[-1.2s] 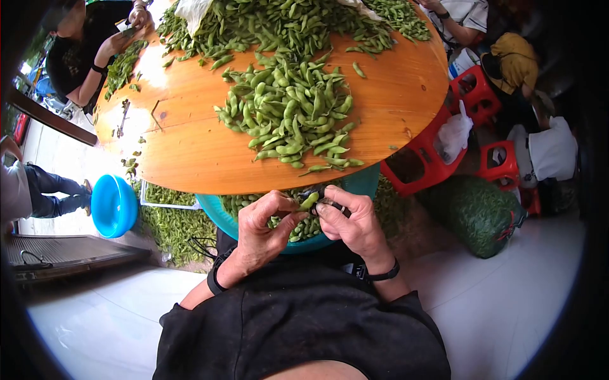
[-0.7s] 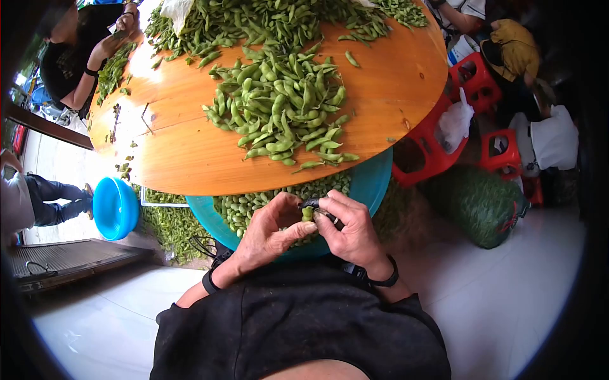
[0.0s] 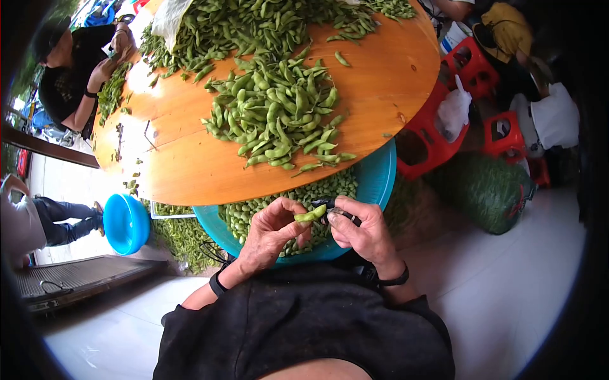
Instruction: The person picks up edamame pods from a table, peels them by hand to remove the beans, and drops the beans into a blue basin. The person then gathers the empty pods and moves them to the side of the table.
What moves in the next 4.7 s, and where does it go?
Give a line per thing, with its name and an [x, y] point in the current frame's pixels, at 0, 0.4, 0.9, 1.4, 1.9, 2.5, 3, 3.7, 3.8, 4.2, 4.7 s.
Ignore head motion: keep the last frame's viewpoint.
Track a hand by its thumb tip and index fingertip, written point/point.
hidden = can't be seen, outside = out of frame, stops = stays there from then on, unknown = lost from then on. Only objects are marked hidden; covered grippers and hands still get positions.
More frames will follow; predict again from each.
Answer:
green edamame pod: [311, 215] [303, 218] [304, 212] [312, 215] [307, 213] [303, 211] [296, 208] [306, 205] [299, 207] [307, 204] [305, 211]
small black snips: [333, 209] [322, 213] [324, 214] [325, 211] [319, 218] [314, 207] [313, 207] [316, 200] [309, 204] [319, 208] [321, 210]
left hand: [304, 222]/[305, 216] [297, 230]/[296, 223] [301, 221]/[299, 217] [312, 227]/[309, 216] [306, 223]/[299, 215] [299, 205]/[304, 202] [298, 215]/[305, 205] [291, 210]/[293, 200] [294, 212]/[293, 205] [292, 212]/[299, 205] [302, 222]/[299, 218]
right hand: [330, 217]/[321, 213] [318, 221]/[311, 219] [317, 217]/[314, 223] [321, 218]/[318, 212] [317, 222]/[313, 215] [312, 212]/[310, 202] [310, 213]/[308, 205] [317, 210]/[315, 203] [317, 212]/[313, 205] [303, 215]/[312, 200] [307, 217]/[309, 203]

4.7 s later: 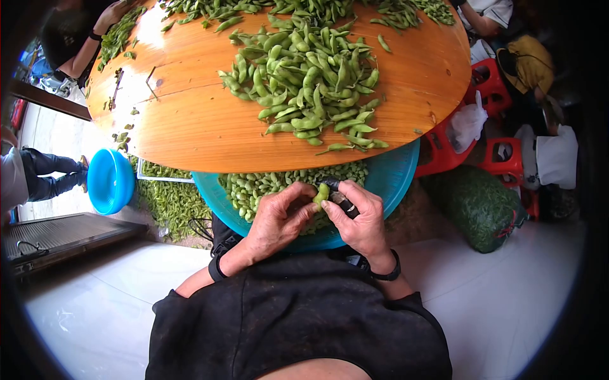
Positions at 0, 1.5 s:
small black snips: [341, 197] [328, 191]
left hand: [315, 206]/[312, 201] [305, 191]/[302, 204]
right hand: [324, 202]/[329, 187] [312, 194]/[308, 192]

